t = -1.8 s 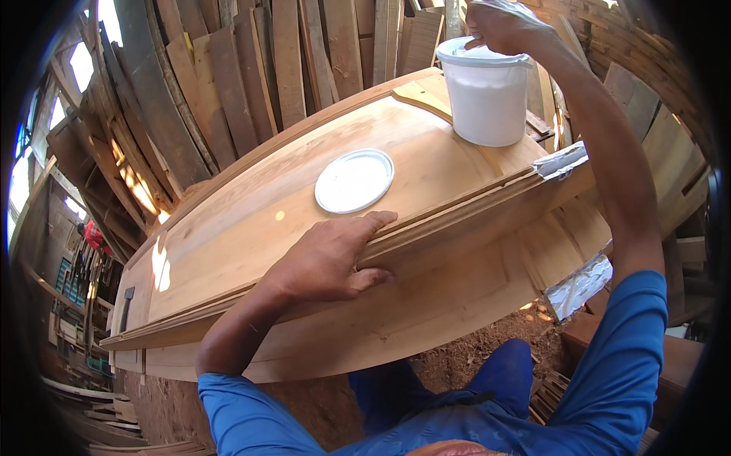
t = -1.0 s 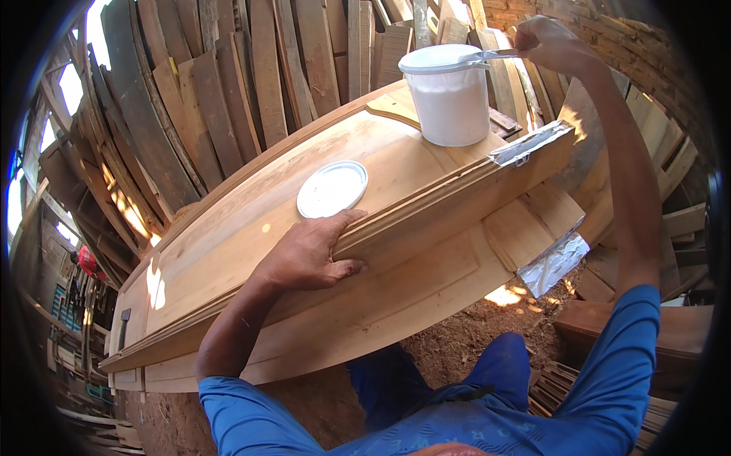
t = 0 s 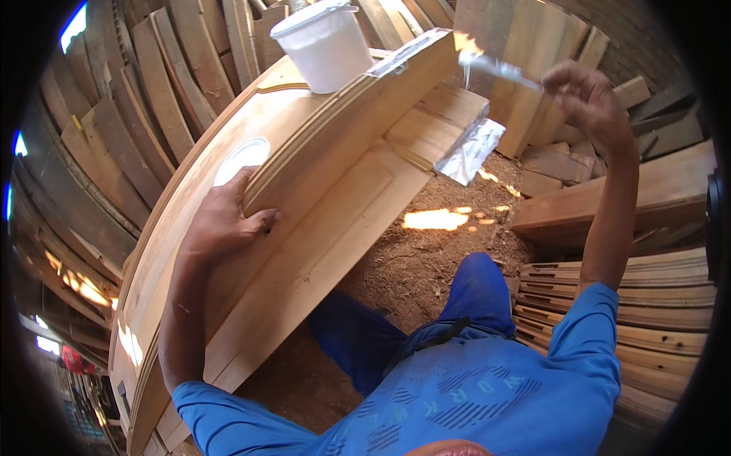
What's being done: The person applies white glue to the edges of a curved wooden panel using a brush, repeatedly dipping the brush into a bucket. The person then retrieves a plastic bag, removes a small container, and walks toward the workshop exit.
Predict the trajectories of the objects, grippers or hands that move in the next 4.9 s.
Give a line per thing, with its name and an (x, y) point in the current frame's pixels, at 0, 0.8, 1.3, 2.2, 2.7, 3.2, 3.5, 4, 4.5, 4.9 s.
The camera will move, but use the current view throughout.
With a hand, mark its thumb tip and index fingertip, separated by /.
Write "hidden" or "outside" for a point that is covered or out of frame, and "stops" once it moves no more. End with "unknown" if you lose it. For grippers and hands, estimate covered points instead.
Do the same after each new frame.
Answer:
flat wooden glue spreader stick: (516, 76) (527, 136) (477, 218) (434, 201) (435, 205) (427, 196) (487, 161) (420, 210) (429, 206) (402, 215)
left hand: (274, 215)/(258, 175) (270, 213)/(259, 178) (269, 213)/(255, 176) (206, 204)/(188, 186) (217, 208)/(200, 193) (240, 209)/(223, 189) (237, 209)/(223, 191) (234, 206)/(219, 190) (223, 205)/(204, 194) (224, 203)/(206, 194)
right hand: (556, 93)/(547, 83) (557, 154)/(550, 144) (513, 231)/(510, 221) (435, 241)/(430, 222) (441, 252)/(433, 234) (442, 217)/(444, 208) (484, 187)/(486, 175) (444, 227)/(436, 217) (444, 230)/(440, 221) (425, 232)/(421, 223)

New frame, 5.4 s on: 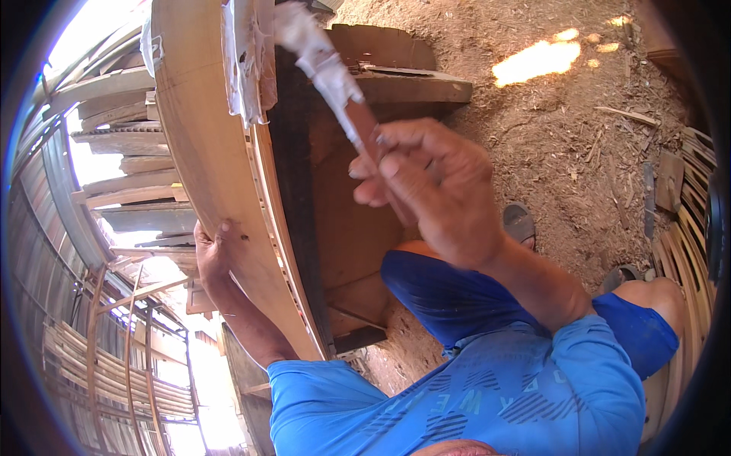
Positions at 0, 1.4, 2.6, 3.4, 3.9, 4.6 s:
flat wooden glue spreader stick: (349, 107) (313, 165) (286, 208) (268, 230) (296, 132) (273, 99)
right hand: (384, 164)/(370, 152) (341, 254)/(330, 233) (305, 272)/(304, 254) (321, 273)/(313, 255) (321, 197)/(318, 185) (292, 176)/(300, 155)

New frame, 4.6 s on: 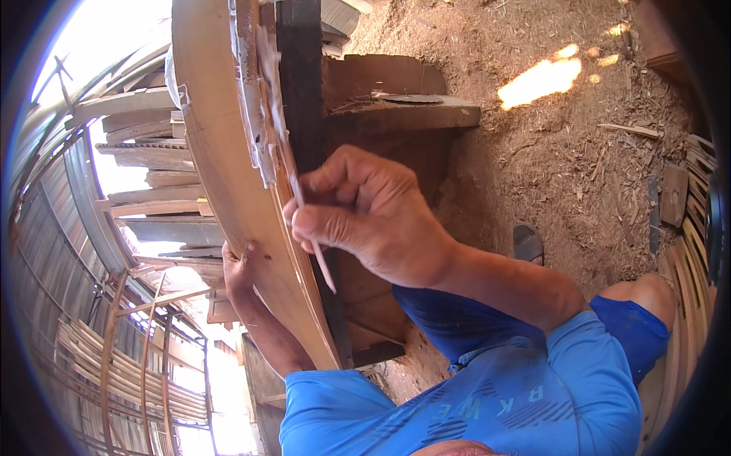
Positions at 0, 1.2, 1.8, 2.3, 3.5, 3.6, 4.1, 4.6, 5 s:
flat wooden glue spreader stick: (287, 154) (277, 140) (333, 75) (336, 104) (365, 89) (378, 151) (335, 21) (305, 123) (284, 149)
right hand: (304, 217)/(311, 199) (296, 216)/(299, 200) (356, 123)/(371, 109) (376, 149)/(390, 133) (431, 106)/(421, 110) (443, 138)/(432, 144) (404, 52)/(398, 55) (334, 199)/(333, 186) (294, 194)/(305, 181)

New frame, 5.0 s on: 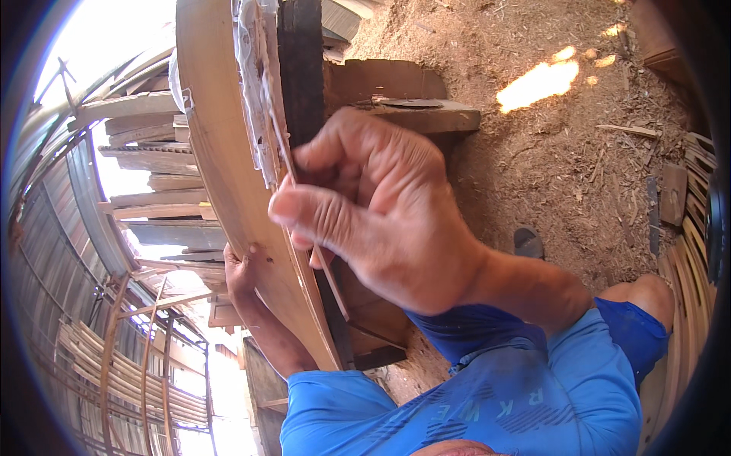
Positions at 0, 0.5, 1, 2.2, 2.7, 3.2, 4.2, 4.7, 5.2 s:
flat wooden glue spreader stick: (286, 154) (349, 21) outside (324, 80) (295, 152) (384, 17) (344, 40) (359, 176) (352, 101)
right hand: (295, 197)/(305, 185) (403, 46)/(397, 44) (395, 4)/(386, 2) (364, 143)/(355, 129) (315, 240)/(306, 222) (414, 63)/(400, 48) (414, 81)/(397, 65) (420, 163)/(405, 158) (406, 141)/(390, 135)

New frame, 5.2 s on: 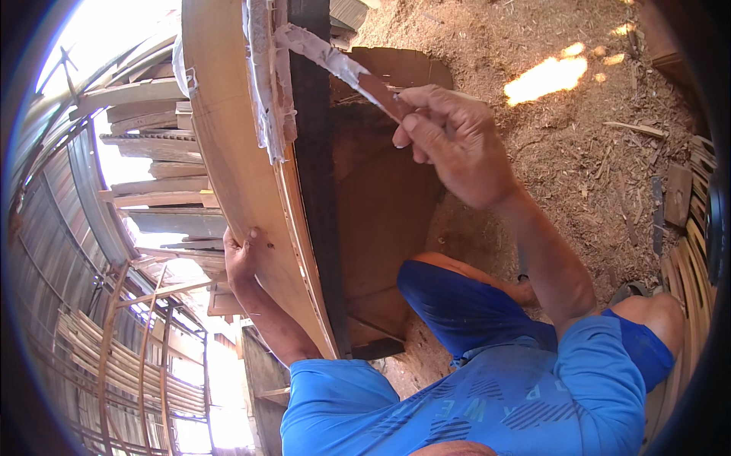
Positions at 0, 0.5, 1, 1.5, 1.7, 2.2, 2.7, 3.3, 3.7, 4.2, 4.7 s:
flat wooden glue spreader stick: (362, 81) (342, 59) (295, 154) (340, 83) (343, 138) (378, 149) (333, 228) (391, 91) (414, 94) (397, 92) (384, 99)
left hand: (254, 229)/(252, 222) (255, 230)/(253, 221) (251, 228)/(246, 217) (252, 228)/(248, 222) (252, 229)/(250, 223) (256, 227)/(252, 219) (261, 221)/(260, 210) (265, 222)/(259, 197) (265, 223)/(258, 197) (261, 219)/(254, 199) (253, 223)/(247, 210)
right hand: (416, 123)/(399, 117) (381, 120)/(364, 94) (309, 228)/(293, 144) (385, 153)/(372, 107) (387, 184)/(374, 152) (390, 207)/(387, 181) (338, 289)/(331, 266) (423, 113)/(413, 102) (440, 124)/(429, 110) (448, 110)/(439, 94) (419, 138)/(404, 120)

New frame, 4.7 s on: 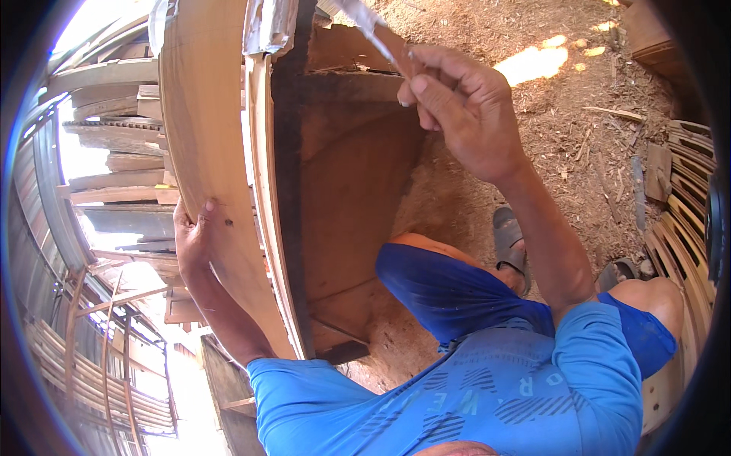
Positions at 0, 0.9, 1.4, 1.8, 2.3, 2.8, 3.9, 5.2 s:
flat wooden glue spreader stick: (386, 40) (409, 17) (374, 95) outside (388, 37) outside outside (371, 92)
left hand: (210, 200)/(204, 189) (210, 204)/(200, 192) (209, 200)/(205, 193) (210, 205)/(206, 197) (208, 212)/(205, 202) (212, 210)/(210, 203) (206, 213)/(207, 208) (218, 211)/(217, 204)
right hand: (422, 83)/(404, 66) (426, 66)/(425, 41) (411, 126)/(409, 109) (440, 23)/(437, 6) (430, 70)/(426, 45) (444, 2)/outside outside (417, 102)/(405, 77)

